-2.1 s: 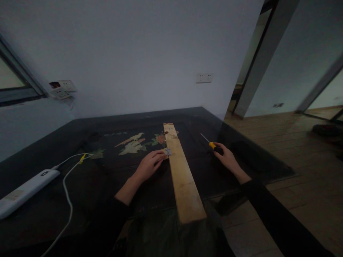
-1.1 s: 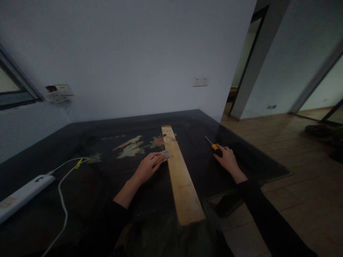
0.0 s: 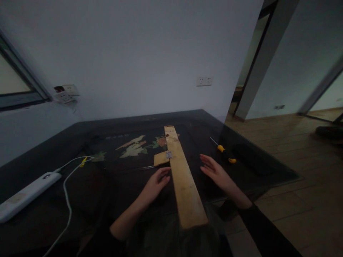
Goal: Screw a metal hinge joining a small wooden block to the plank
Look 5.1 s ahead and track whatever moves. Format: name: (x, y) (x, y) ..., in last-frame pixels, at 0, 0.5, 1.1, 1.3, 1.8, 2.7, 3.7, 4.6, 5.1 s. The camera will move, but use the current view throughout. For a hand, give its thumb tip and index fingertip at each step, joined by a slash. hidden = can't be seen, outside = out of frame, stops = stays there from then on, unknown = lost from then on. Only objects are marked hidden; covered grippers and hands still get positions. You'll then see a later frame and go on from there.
long wooden plank: (180, 167) (181, 165) (192, 157) (195, 155) (198, 152) (199, 151) stops
small wooden block: (161, 158) (163, 157) (175, 151) (179, 149) (182, 147) stops
small metal hinge: (168, 155) (170, 154) (182, 147) (185, 145) (188, 144) stops
left hand: (169, 177)/(172, 169) (179, 179)/(177, 160) (193, 170)/(192, 153) unknown
right hand: (201, 167)/(200, 156) (186, 166)/(185, 157) (198, 157)/(197, 151) (202, 153)/(200, 148) (203, 152)/(202, 146) (207, 153)/(203, 145) (151, 152)/(147, 148) (153, 155)/(152, 161) (152, 155)/(152, 161)

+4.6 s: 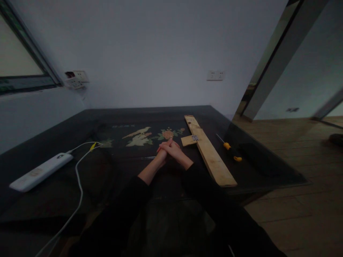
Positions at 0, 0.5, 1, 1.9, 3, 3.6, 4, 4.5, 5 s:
right hand: (160, 145)/(159, 151) (159, 145)/(158, 152) (159, 145)/(159, 151) (160, 145)/(159, 151) (160, 145)/(158, 152) (161, 145)/(158, 151) (161, 145)/(157, 151) (160, 145)/(157, 150) (160, 145)/(157, 144)

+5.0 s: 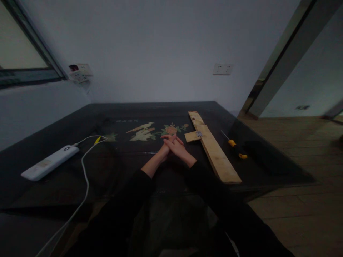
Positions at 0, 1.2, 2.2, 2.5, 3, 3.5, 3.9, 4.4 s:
long wooden plank: (208, 141) (208, 141) (208, 140) (208, 141) (207, 141) (198, 142) (187, 149) (184, 157)
small wooden block: (191, 136) (191, 136) (191, 136) (192, 136) (191, 137) (181, 138) (170, 145) (166, 152)
small metal hinge: (199, 133) (199, 133) (199, 133) (199, 134) (198, 134) (189, 135) (177, 142) (174, 149)
right hand: (164, 140)/(161, 139) (165, 138)/(167, 131) (207, 142)/(212, 132) (200, 142)/(207, 131) (200, 142)/(202, 131) (191, 143)/(192, 134) (180, 152)/(181, 142) (176, 162)/(178, 149)

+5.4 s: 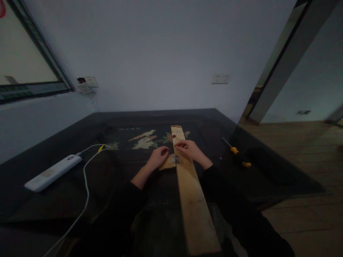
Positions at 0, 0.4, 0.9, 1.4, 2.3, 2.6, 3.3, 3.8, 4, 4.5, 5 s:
right hand: (177, 148)/(175, 147) (176, 153)/(174, 153) (176, 154)/(175, 153) (172, 163)/(174, 154) stops

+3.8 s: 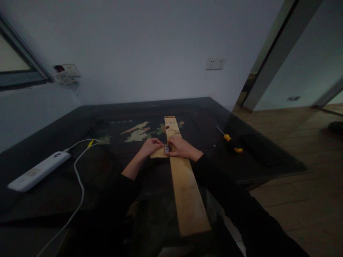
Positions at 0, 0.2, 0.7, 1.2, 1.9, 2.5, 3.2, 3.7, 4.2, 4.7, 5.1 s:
small wooden block: (159, 152) (159, 152) (159, 152) (158, 152) (157, 152) (156, 150) (121, 142) stops
left hand: (164, 145)/(162, 146) (164, 145)/(162, 146) (164, 145)/(161, 146) (164, 145)/(161, 145) (162, 146)/(159, 147) (160, 144)/(157, 145) (118, 139)/(118, 137) (155, 141)/(155, 145) (172, 148)/(165, 155) (171, 149)/(167, 155) (170, 148)/(169, 154)

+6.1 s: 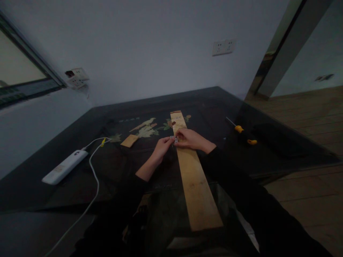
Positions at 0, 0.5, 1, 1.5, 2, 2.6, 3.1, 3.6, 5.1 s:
small metal hinge: (176, 141) (179, 142) (184, 150) (184, 152) (184, 152) (184, 152) (185, 154) stops
left hand: (176, 138)/(175, 144) (181, 141)/(178, 147) (188, 152)/(183, 156) (188, 151)/(182, 156) (188, 151)/(180, 156) (189, 152)/(181, 157) (189, 154)/(182, 159) stops
right hand: (175, 145)/(176, 138) (181, 148)/(181, 139) (185, 157)/(187, 148) (186, 158)/(185, 149) (185, 158)/(184, 150) (185, 158)/(185, 151) (186, 161)/(187, 153) (186, 163)/(187, 153) (184, 149)/(184, 149)

